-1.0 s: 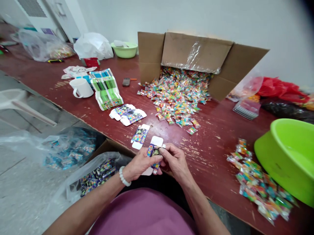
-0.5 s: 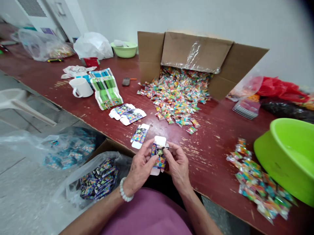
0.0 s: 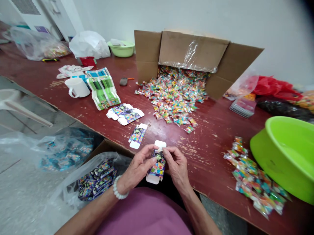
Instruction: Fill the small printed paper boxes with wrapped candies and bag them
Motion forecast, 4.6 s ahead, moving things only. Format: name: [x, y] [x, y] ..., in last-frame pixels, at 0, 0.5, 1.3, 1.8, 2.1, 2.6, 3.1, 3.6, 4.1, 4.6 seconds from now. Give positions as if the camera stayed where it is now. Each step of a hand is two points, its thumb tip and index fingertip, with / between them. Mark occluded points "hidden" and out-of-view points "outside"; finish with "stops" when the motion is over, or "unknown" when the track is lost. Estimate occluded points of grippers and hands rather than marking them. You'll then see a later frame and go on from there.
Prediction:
purple printed paper box: [157, 163] [154, 165] [151, 165] [152, 162] [154, 177] [127, 171] [143, 161] [148, 170] [150, 168] [151, 168]
clear packet of colorful candy: [189, 129] [189, 129] [189, 129] [189, 129] [188, 130] [168, 144] [156, 154] [154, 160] [159, 157] [160, 158]
left hand: [158, 158]/[160, 149] [155, 151]/[154, 144] [151, 144]/[163, 150] [152, 144]/[159, 148] [161, 171]/[163, 166] [132, 172]/[130, 168] [145, 165]/[137, 160] [156, 174]/[156, 164] [157, 172]/[157, 166] [157, 175]/[157, 168]
right hand: [164, 151]/[162, 153] [161, 152]/[162, 154] [157, 153]/[156, 156] [163, 146]/[159, 142] [188, 131]/[187, 128] [175, 142]/[175, 142] [163, 152]/[164, 152] [159, 155]/[160, 156] [166, 150]/[165, 153] [167, 150]/[167, 153]

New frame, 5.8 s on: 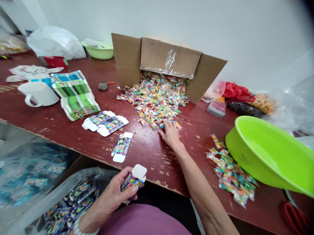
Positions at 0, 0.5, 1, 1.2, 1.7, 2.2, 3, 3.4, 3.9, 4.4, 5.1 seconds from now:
purple printed paper box: [132, 181] [127, 175] [131, 168] [132, 168] [131, 170] [130, 171] [130, 176] [139, 182] [137, 183] [143, 182] [146, 181]
clear packet of colorful candy: [163, 126] [167, 138] [145, 165] [145, 167] [146, 170] [149, 170] [152, 171] [148, 180] [146, 181] [157, 175] [158, 176]
left hand: [140, 184]/[140, 176] [137, 172]/[135, 164] [144, 163]/[137, 158] [144, 165]/[137, 158] [143, 166]/[139, 161] [143, 165]/[138, 162] [140, 175]/[137, 167] [150, 190]/[149, 181] [150, 186]/[148, 180] [157, 183]/[151, 175] [159, 184]/[154, 171]
right hand: [161, 130]/[162, 121] [173, 134]/[173, 135] [155, 160]/[156, 157] [154, 162]/[153, 159] [151, 170]/[153, 162] [154, 171]/[157, 168] [160, 167]/[160, 166] [154, 172]/[154, 173] [149, 175]/[147, 179] [149, 173]/[151, 170] [157, 169]/[153, 170]

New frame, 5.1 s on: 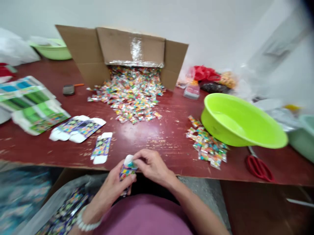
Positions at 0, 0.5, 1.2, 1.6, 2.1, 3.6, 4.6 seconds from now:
purple printed paper box: [127, 174] [124, 174] [113, 184] [113, 184] [113, 184] hidden hidden
purple printed paper box: [102, 148] [102, 148] [102, 148] [102, 148] [102, 148] [117, 178] [118, 168]
left hand: [139, 172]/[135, 163] [136, 179]/[134, 170] [112, 166]/[123, 158] [110, 159]/[127, 157] [107, 160]/[129, 157] [119, 180]/[117, 173] [120, 173]/[118, 163]
right hand: [136, 160]/[132, 162] [129, 167]/[126, 171] [120, 171]/[121, 164] [118, 170]/[116, 171] [114, 167]/[119, 171] [122, 155]/[124, 152] [118, 162]/[122, 160]

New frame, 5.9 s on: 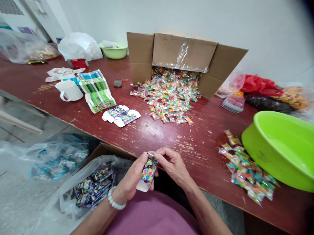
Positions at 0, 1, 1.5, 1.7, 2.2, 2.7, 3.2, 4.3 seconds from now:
purple printed paper box: [148, 171] [145, 168] [125, 188] [124, 192] [128, 163] [133, 155] [128, 157] [142, 172]
clear packet of colorful candy: hidden [164, 128] [165, 135] [169, 137] [161, 141] [150, 156] [150, 155] hidden
left hand: [147, 153]/[157, 156] [148, 157]/[151, 156] [126, 191]/[130, 182] [125, 198]/[130, 193] [136, 163]/[135, 156] [146, 154]/[138, 149] [139, 153]/[134, 150] [147, 159]/[151, 158]
right hand: [156, 156]/[156, 161] [161, 129]/[160, 126] [168, 137]/[166, 138] [177, 135]/[176, 134] [162, 142]/[163, 142] [153, 152]/[153, 148] [156, 151]/[156, 153] [147, 160]/[147, 155]

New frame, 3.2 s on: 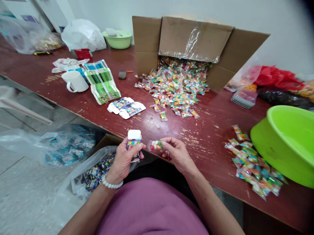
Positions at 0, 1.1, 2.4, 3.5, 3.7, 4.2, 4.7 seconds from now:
purple printed paper box: [134, 146] [148, 160] [109, 169] hidden hidden hidden hidden
purple printed paper box: hidden hidden hidden [134, 110] [139, 118] [154, 136] [155, 151]
purple printed paper box: hidden hidden hidden hidden hidden [151, 126] [154, 136]
left hand: [144, 143]/[140, 140] [152, 149]/[156, 149] [116, 155]/[119, 149] [135, 116]/[130, 108] [140, 123]/[137, 118] [150, 130]/[149, 135] [156, 152]/[157, 150]
right hand: [161, 142]/[161, 144] [153, 149]/[152, 145] [158, 142]/[159, 137] [164, 140]/[160, 140] [163, 137]/[162, 135] [162, 129]/[163, 125] [162, 134]/[158, 133]

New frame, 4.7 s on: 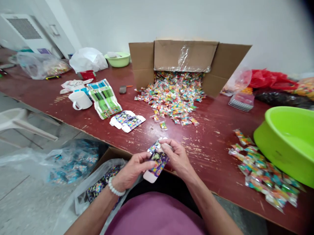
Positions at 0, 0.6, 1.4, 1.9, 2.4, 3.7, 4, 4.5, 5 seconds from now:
purple printed paper box: [157, 163] [153, 174] [160, 171] [160, 173] [157, 174] [133, 189] [143, 175] stops
clear packet of colorful candy: [163, 126] [163, 126] [163, 126] [163, 126] [163, 126] [159, 138] [150, 160] [152, 162] hidden
left hand: [158, 163]/[159, 162] [165, 174]/[162, 175] [162, 168]/[159, 154] [161, 163]/[155, 149] [153, 153]/[168, 166] [135, 192]/[139, 187] [146, 177]/[149, 168] [149, 178]/[153, 166] [145, 158]/[154, 161]
right hand: [163, 145]/[159, 144] [160, 165]/[155, 159] [166, 158]/[165, 157] [164, 157]/[166, 159] [160, 159]/[161, 160] [161, 136]/[158, 139] [151, 156]/[150, 155] [155, 155]/[155, 155] [153, 158]/[152, 153]

